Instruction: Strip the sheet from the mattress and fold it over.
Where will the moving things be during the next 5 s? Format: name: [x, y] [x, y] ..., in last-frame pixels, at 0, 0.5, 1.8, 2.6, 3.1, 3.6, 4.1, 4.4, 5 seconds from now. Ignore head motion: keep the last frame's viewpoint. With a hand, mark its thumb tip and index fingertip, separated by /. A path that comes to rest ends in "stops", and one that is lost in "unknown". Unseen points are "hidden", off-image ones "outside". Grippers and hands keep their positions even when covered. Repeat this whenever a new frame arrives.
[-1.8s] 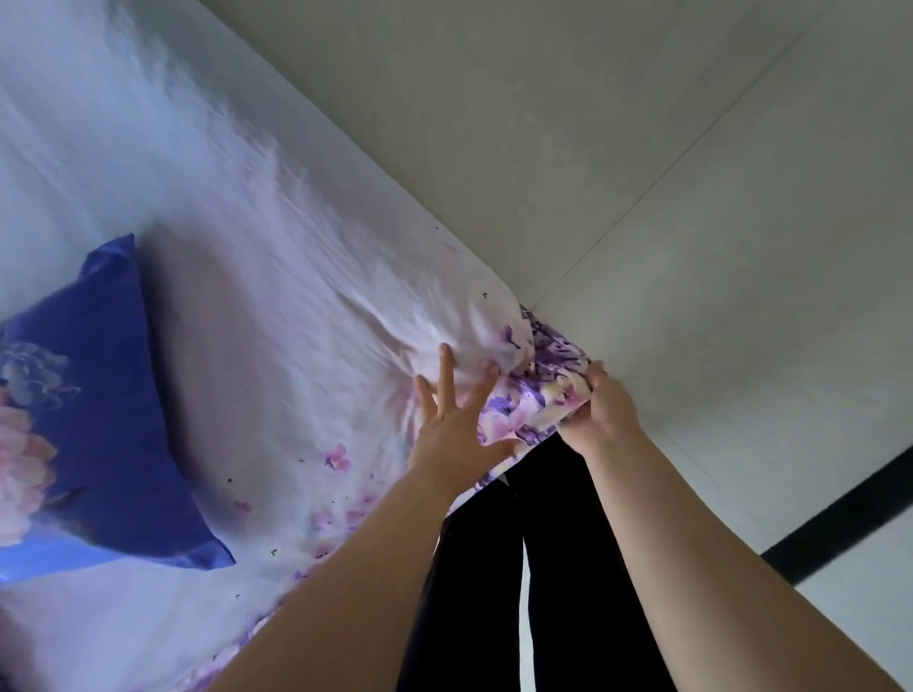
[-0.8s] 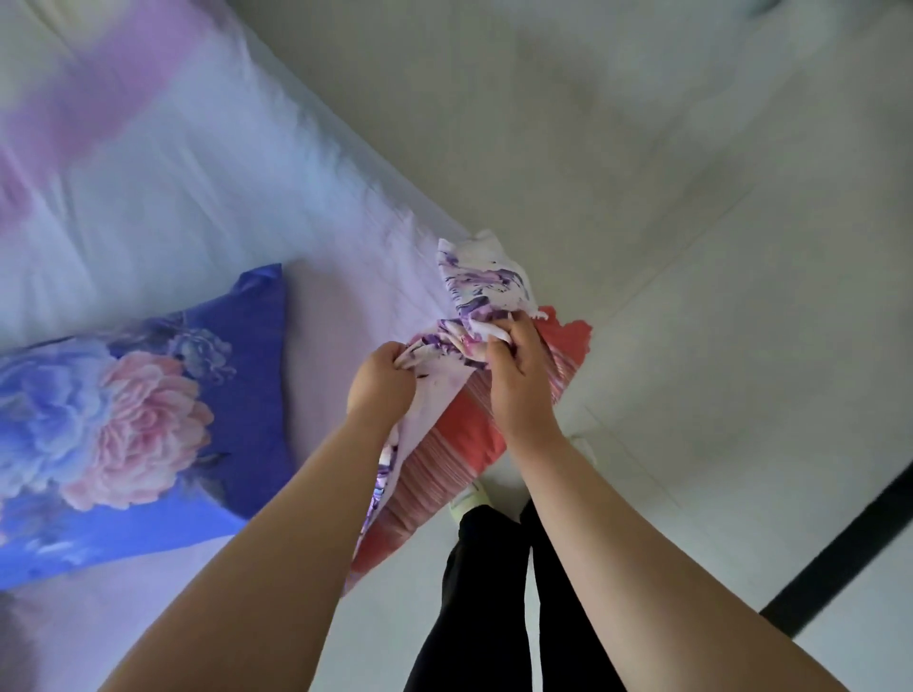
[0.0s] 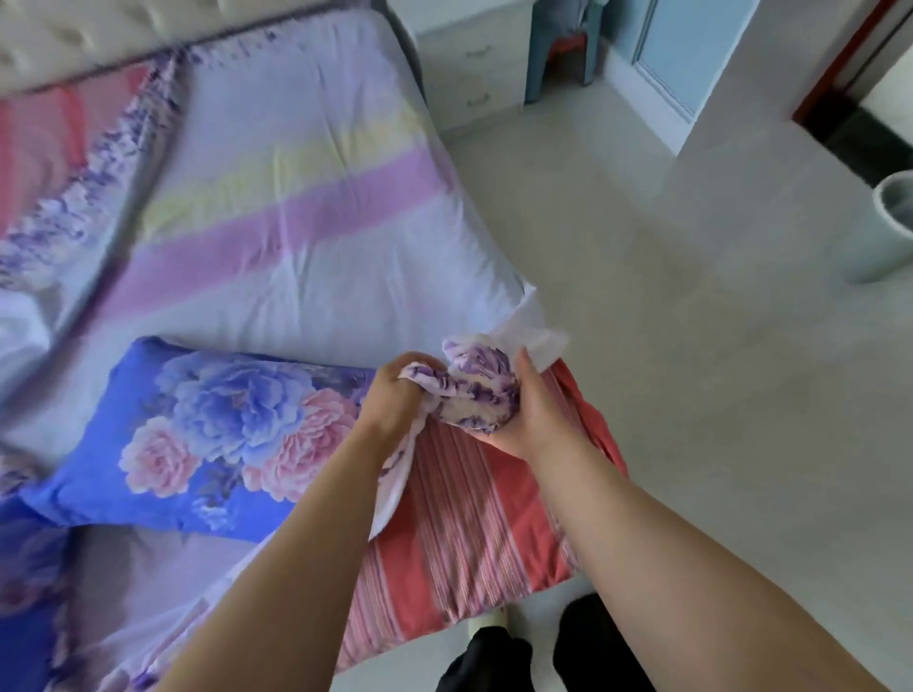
lavender floral bed sheet: [271, 257] [319, 205] [279, 192] [248, 290] [200, 243] [191, 119] [248, 274] stops
blue floral pillow: [221, 435] [221, 435] [221, 435] [241, 433] [216, 413] [175, 299] [155, 298] [246, 418] [336, 460]
left hand: [428, 383]/[446, 372] [498, 385]/[464, 349] [406, 442]/[417, 451] [413, 482]/[406, 498] [404, 422]/[384, 417] [318, 246]/[304, 261] [274, 221]/[307, 267] [282, 325]/[283, 354] [385, 252]/[384, 261]
right hand: [510, 342]/[461, 364] [487, 317]/[462, 314] [432, 355]/[426, 377] [317, 406]/[348, 398] [234, 322]/[226, 322] [129, 123]/[120, 122] [133, 111]/[127, 114] [226, 207]/[216, 202] [396, 190]/[399, 178]

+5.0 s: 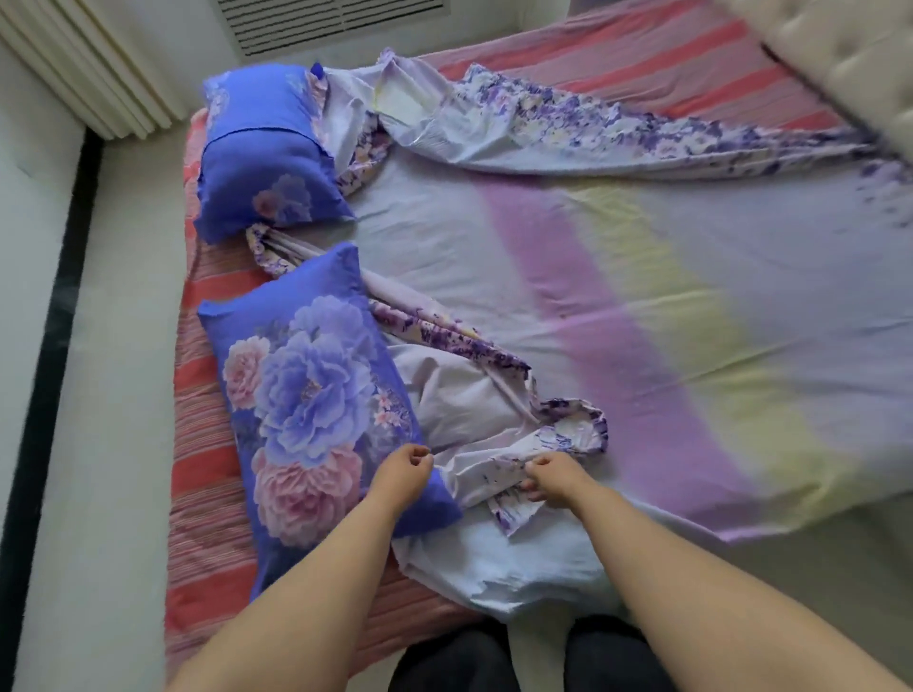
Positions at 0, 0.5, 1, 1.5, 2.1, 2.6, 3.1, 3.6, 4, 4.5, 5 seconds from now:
lavender floral bed sheet: [585, 314] [585, 314] [585, 314] [585, 314] [585, 314] outside outside outside outside outside outside
left hand: [423, 459]/[424, 456] [829, 510]/[829, 517] outside outside outside outside outside outside outside outside outside
right hand: [526, 472]/[527, 479] outside outside outside outside outside outside outside outside outside outside

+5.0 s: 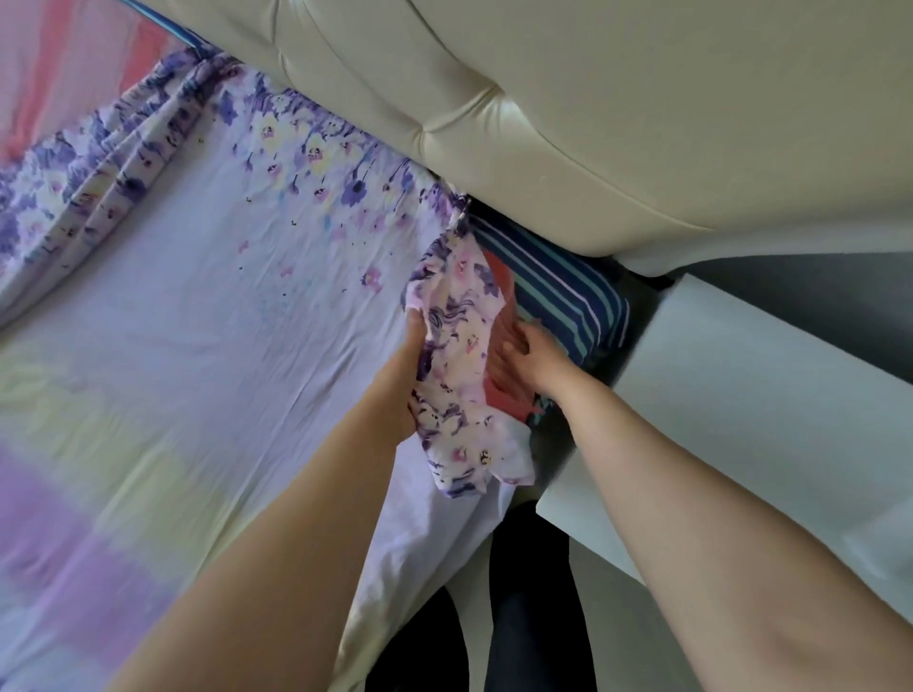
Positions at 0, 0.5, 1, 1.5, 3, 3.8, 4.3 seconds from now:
lavender floral bed sheet: [171, 428] [135, 449] [107, 469] outside outside outside outside
left hand: [429, 316]/[459, 351] [404, 352]/[411, 355] [374, 392]/[364, 401] [146, 557]/[170, 542] outside outside outside
right hand: [504, 338]/[516, 318] [459, 410]/[487, 389] [494, 356]/[514, 310] [414, 442]/[443, 387] outside outside outside

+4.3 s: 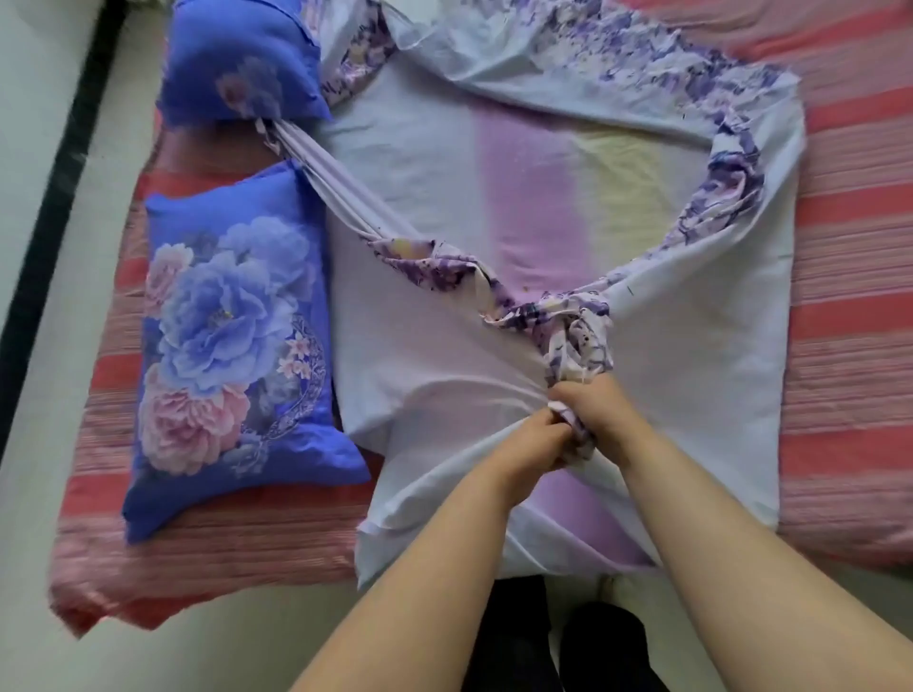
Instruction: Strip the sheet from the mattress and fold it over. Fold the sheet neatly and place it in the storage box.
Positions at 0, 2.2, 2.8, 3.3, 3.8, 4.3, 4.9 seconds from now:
lavender floral bed sheet: [549, 278] outside outside outside outside outside outside
left hand: [579, 428]/[592, 434] outside outside outside outside outside outside
right hand: [558, 399]/[563, 394] outside/[39, 207] outside outside outside outside outside

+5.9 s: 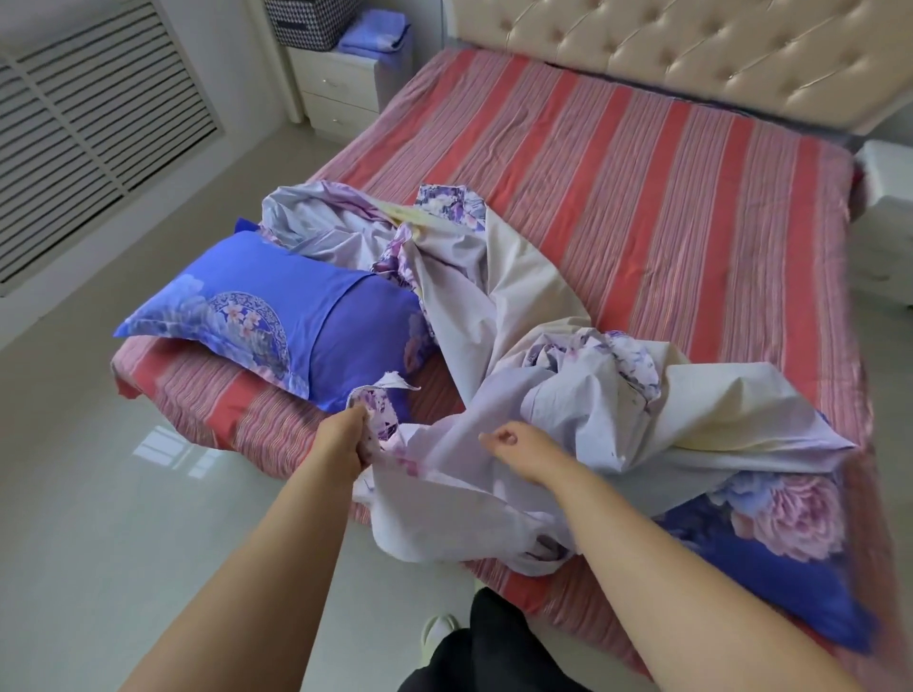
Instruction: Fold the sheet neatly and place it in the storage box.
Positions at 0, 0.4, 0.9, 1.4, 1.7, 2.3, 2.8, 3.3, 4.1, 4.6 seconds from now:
lavender floral bed sheet: [535, 378] [539, 357] [539, 352] [441, 364] [370, 398] [172, 505] [48, 378] [98, 231] [74, 138] [83, 140]
left hand: [364, 413]/[372, 421] [387, 375]/[395, 395] [421, 378]/[428, 382] [341, 383]/[350, 396] [318, 420]/[338, 452] [134, 438]/[142, 446] outside [7, 184]/[37, 209] [45, 153]/[21, 138] [45, 142]/[41, 144]
right hand: [478, 449]/[491, 460] [542, 408]/[562, 407] [610, 417]/[607, 422] [450, 390]/[460, 388] [353, 370]/[349, 408] [163, 505]/[146, 570] outside/[11, 311] [55, 105]/[97, 126] [82, 159]/[110, 162] [136, 138]/[101, 143]

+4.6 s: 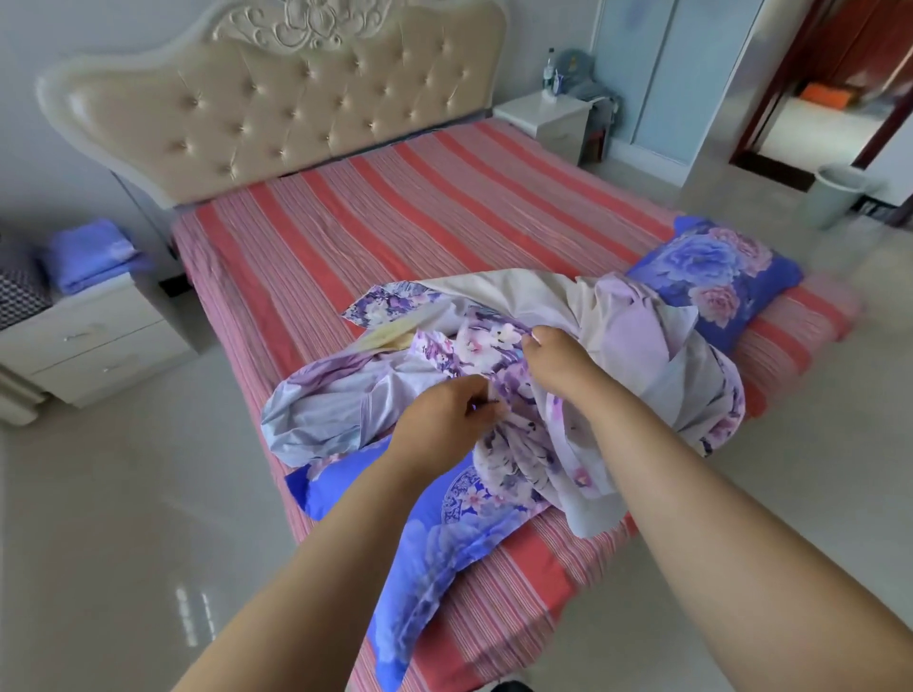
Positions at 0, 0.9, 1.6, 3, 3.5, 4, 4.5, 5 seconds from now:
lavender floral bed sheet: [528, 364] [432, 338] [417, 334] [555, 341] [528, 282] [205, 238] [90, 339] [36, 436]
left hand: [504, 402]/[486, 417] [415, 409]/[410, 411] [432, 387]/[414, 387] [580, 293]/[582, 311] [455, 63]/[481, 78] outside/[140, 2] [150, 236]/[129, 250] [76, 361]/[65, 336]
right hand: [524, 333]/[532, 354] [418, 416]/[426, 425] [463, 378]/[476, 389] [622, 371]/[635, 399] [667, 352]/[674, 368] [170, 159]/[244, 220] [94, 252]/[99, 234] [95, 388]/[36, 398]

